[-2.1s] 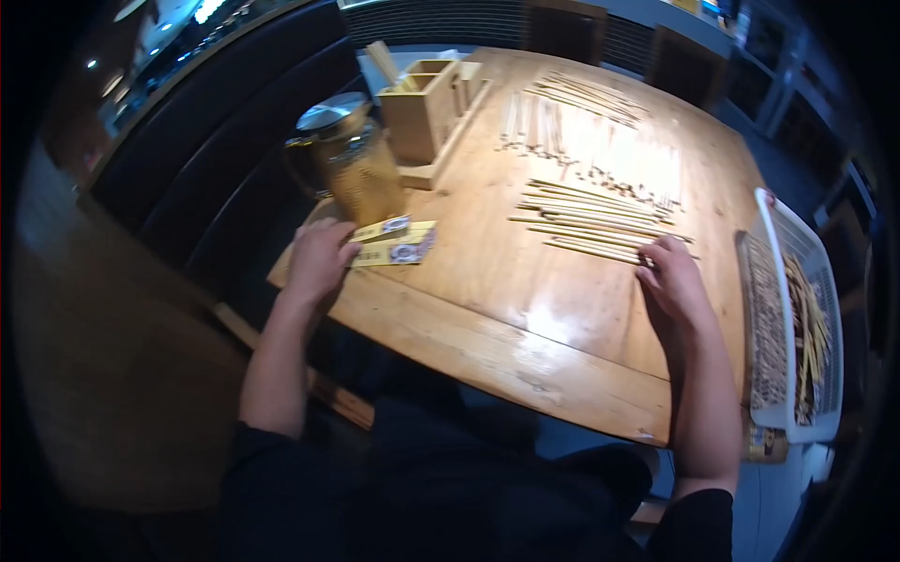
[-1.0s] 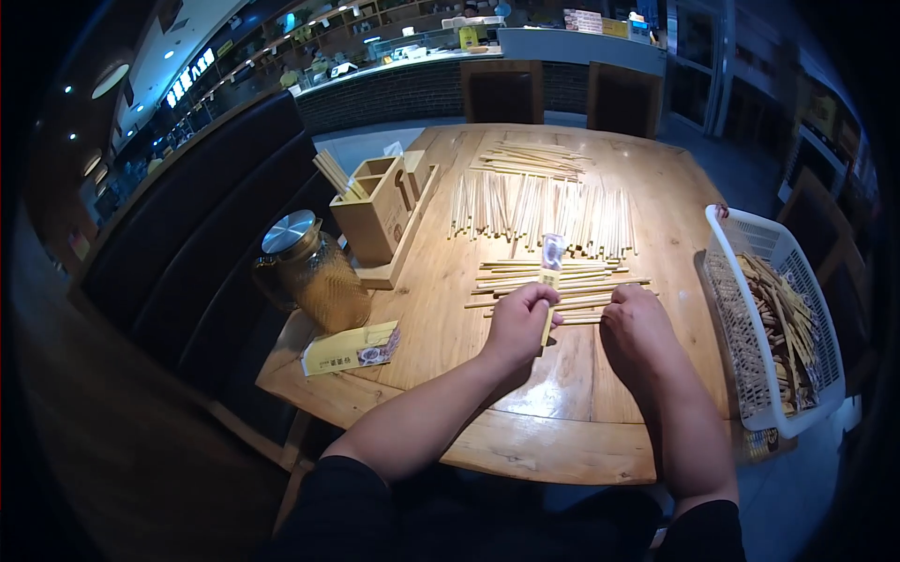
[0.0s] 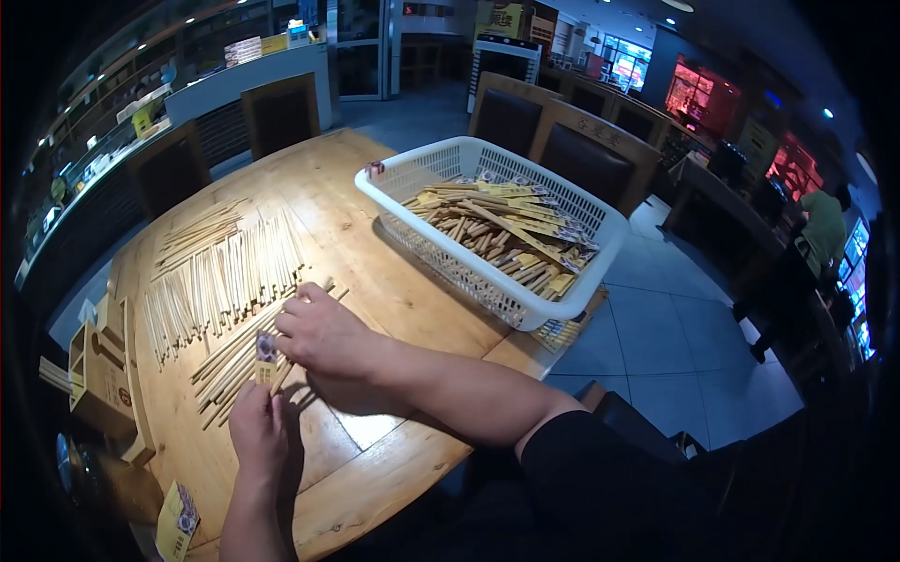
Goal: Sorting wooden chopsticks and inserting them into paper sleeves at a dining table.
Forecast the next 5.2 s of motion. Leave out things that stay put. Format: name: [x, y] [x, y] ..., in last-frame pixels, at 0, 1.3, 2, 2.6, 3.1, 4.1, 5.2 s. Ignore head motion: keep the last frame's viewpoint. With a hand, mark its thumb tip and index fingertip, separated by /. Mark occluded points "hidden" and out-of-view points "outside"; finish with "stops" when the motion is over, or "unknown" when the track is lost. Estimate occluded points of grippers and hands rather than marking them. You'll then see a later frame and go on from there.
yellow paper chopstick sleeve: [264, 368] [212, 363] [225, 410] [278, 396] [282, 397] [265, 390] [261, 432]
pair of wooden chopsticks: [292, 351] [282, 288] [263, 326] [268, 332] [267, 351] [311, 276] [315, 317]
left hand: [280, 398]/[277, 398] [212, 395]/[218, 342] [283, 407]/[259, 374] [288, 410]/[270, 385] [295, 412]/[276, 385] [282, 399]/[265, 381] [296, 399]/[276, 382]
right hand: [300, 355]/[291, 344] [286, 334]/[285, 332] [265, 380]/[271, 380] [284, 387]/[287, 388] [291, 390]/[302, 394] [290, 303]/[294, 333] [300, 297]/[300, 332]

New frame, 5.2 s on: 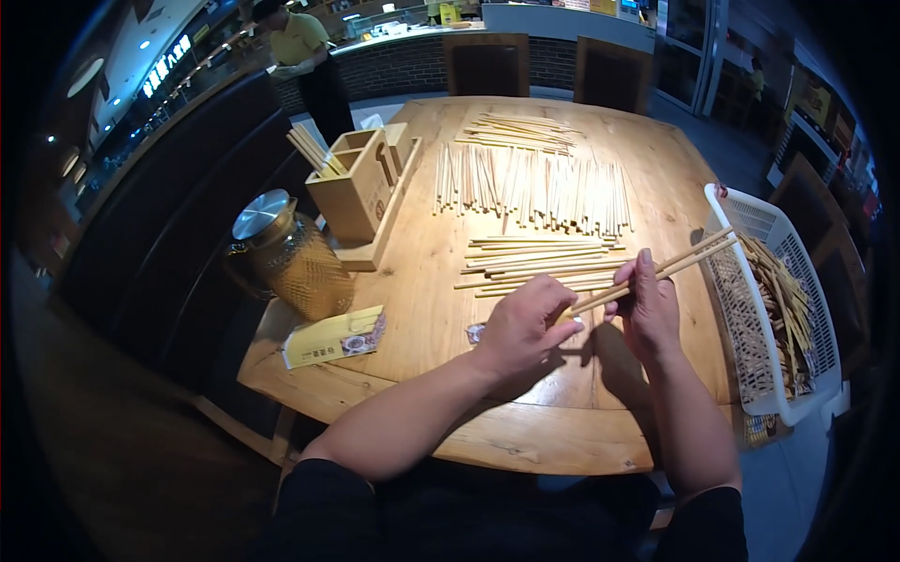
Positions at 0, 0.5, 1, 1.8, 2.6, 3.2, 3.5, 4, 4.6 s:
yellow paper chopstick sleeve: [520, 329] [522, 367] [523, 393] [521, 304] [553, 218] hidden hidden hidden hidden
pair of wooden chopsticks: [647, 277] [645, 275] [620, 316] [590, 289] [582, 252] hidden hidden hidden hidden
pair of wooden chopsticks: hidden hidden hidden hidden hidden hidden [561, 289] [580, 320] [576, 299]
left hand: [576, 327]/[572, 302] [569, 335]/[561, 349] [578, 359]/[570, 371] [516, 308]/[508, 304] [494, 259]/[500, 222] [533, 324]/[525, 270] [538, 333]/[533, 288] [503, 302]/[500, 302] [507, 315]/[501, 315]
right hand: [647, 252]/[621, 279] [639, 257]/[611, 289] [706, 228]/[680, 234] [689, 232]/[662, 204] [598, 277]/[597, 295] [624, 266]/[622, 260] [594, 304]/[590, 291] [647, 306]/[643, 291] [626, 326]/[629, 321]

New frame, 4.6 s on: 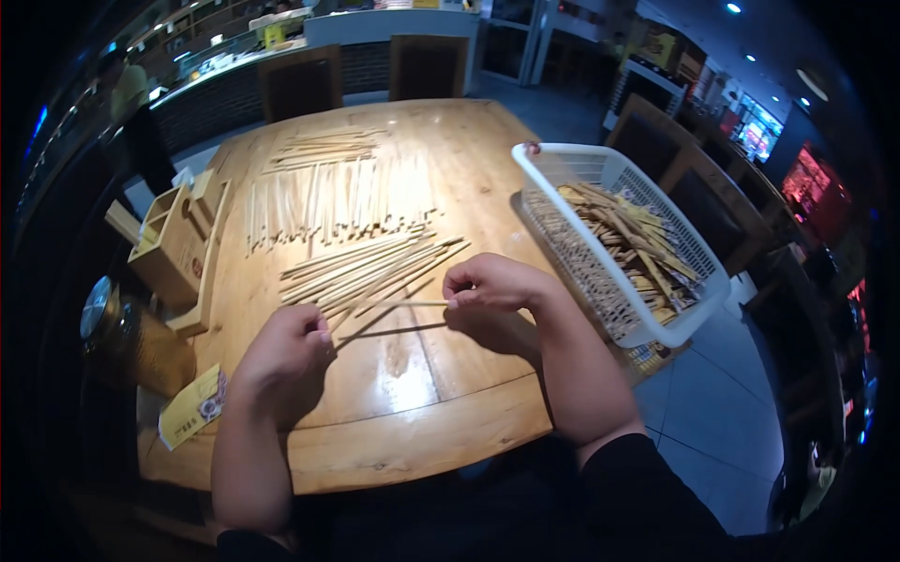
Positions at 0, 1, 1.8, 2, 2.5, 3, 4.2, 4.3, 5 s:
pair of wooden chopsticks: [394, 299] [355, 272] [365, 292] [355, 257] [420, 261] [412, 266] [421, 234] [428, 231] [406, 263]
yellow paper chopstick sleeve: hidden hidden hidden hidden hidden [192, 405] [184, 410] [178, 414] [391, 334]
left hand: [333, 336]/[327, 338] [331, 300]/[324, 291] [306, 277]/[310, 276] [263, 264]/[268, 269] [342, 301]/[341, 305] [172, 429]/[153, 440] [147, 422]/[152, 434] [140, 416]/[146, 430] [371, 281]/[377, 285]
right hand: [458, 308]/[460, 302] [362, 322]/[353, 320] [416, 312]/[427, 311] [436, 258]/[430, 245] [412, 244]/[399, 259] [390, 280]/[410, 285] [399, 271]/[412, 278] [403, 265]/[412, 275] [379, 301]/[390, 307]

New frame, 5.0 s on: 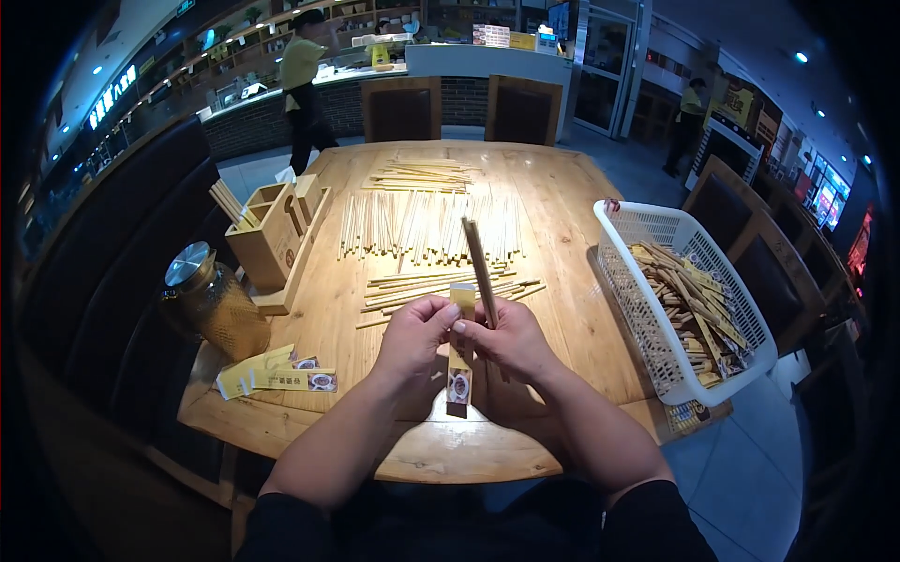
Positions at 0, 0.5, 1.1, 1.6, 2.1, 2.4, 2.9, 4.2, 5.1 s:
pair of wooden chopsticks: [487, 292] [496, 295] [503, 291] [496, 296] [496, 305] [551, 283] [551, 278] [479, 317] [514, 250]
yellow paper chopstick sleeve: [461, 351] [465, 338] [471, 333] [468, 335] [461, 343] [436, 331] [434, 331] [421, 352] [472, 232]
left hand: [453, 303]/[458, 307] [458, 333]/[456, 334] [481, 349]/[486, 319] [476, 353]/[478, 328] [476, 358]/[479, 333] [464, 336]/[461, 315] [466, 336]/[463, 310] [435, 335]/[425, 346] [454, 318]/[445, 278]
right hand: [457, 320]/[466, 327] [476, 320]/[485, 333] [483, 326]/[488, 333] [477, 330]/[489, 341] [479, 336]/[486, 346] [546, 256]/[523, 282] [551, 250]/[530, 279] [515, 261]/[514, 291] [522, 253]/[516, 275]

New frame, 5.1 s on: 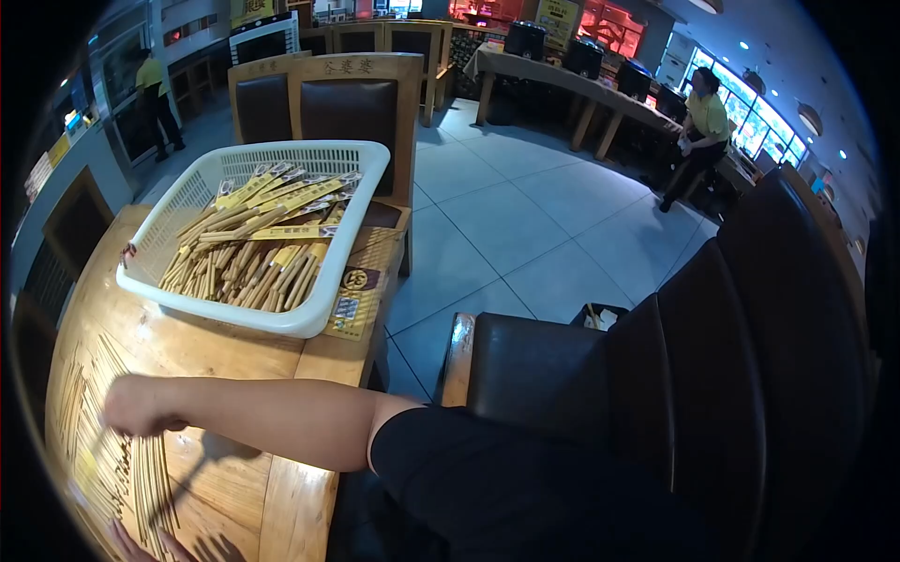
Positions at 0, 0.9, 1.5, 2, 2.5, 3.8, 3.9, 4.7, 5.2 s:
pair of wooden chopsticks: hidden hidden hidden hidden hidden [181, 482] [184, 480] [128, 480] [154, 454]
right hand: [111, 421]/[129, 437] [102, 356]/[115, 377] [108, 384]/[123, 398] [108, 395]/[122, 404] [111, 405]/[123, 411] [187, 474]/[181, 470] [189, 473]/[183, 469] [160, 472]/[156, 470] [158, 452]/[157, 442]

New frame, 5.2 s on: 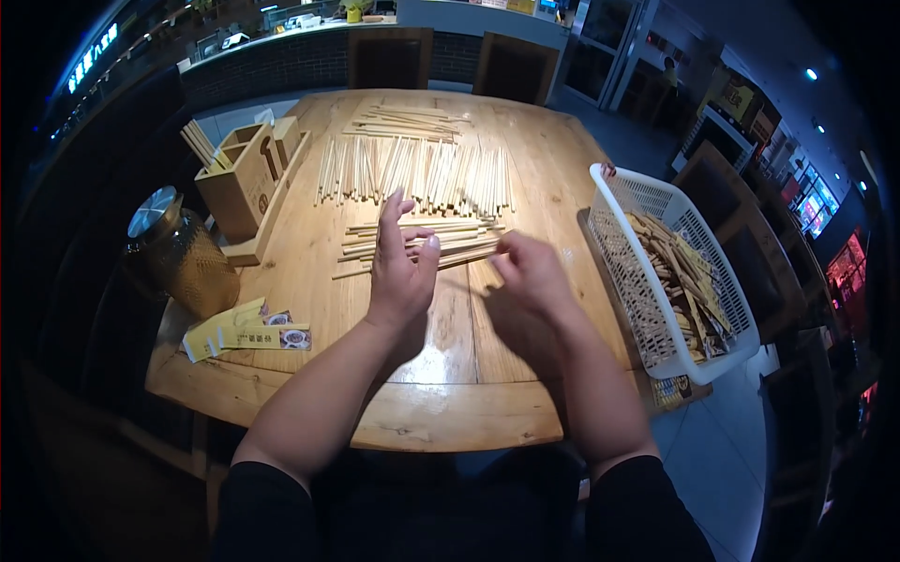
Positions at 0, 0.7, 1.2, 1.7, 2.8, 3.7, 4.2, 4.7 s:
pair of wooden chopsticks: [485, 253] [521, 248] [513, 250] [472, 240] [500, 237] [518, 255] [500, 245] [459, 229]
yellow paper chopstick sleeve: [266, 337] [266, 337] [266, 337] [266, 337] [266, 337] [274, 334] [279, 332] [378, 264]
left hand: [432, 242]/[410, 203] [431, 278]/[424, 280] [468, 295]/[460, 295] [446, 257]/[444, 260] [470, 257]/[467, 267] [292, 341]/[283, 332] [270, 283]/[262, 287] [331, 209]/[339, 211]
right hand: [493, 258]/[499, 254] [541, 240]/[544, 253] [502, 225]/[503, 244] [455, 260]/[452, 273] [566, 209]/[529, 226] [507, 224]/[486, 250] [483, 218]/[463, 250] [435, 267]/[437, 268]

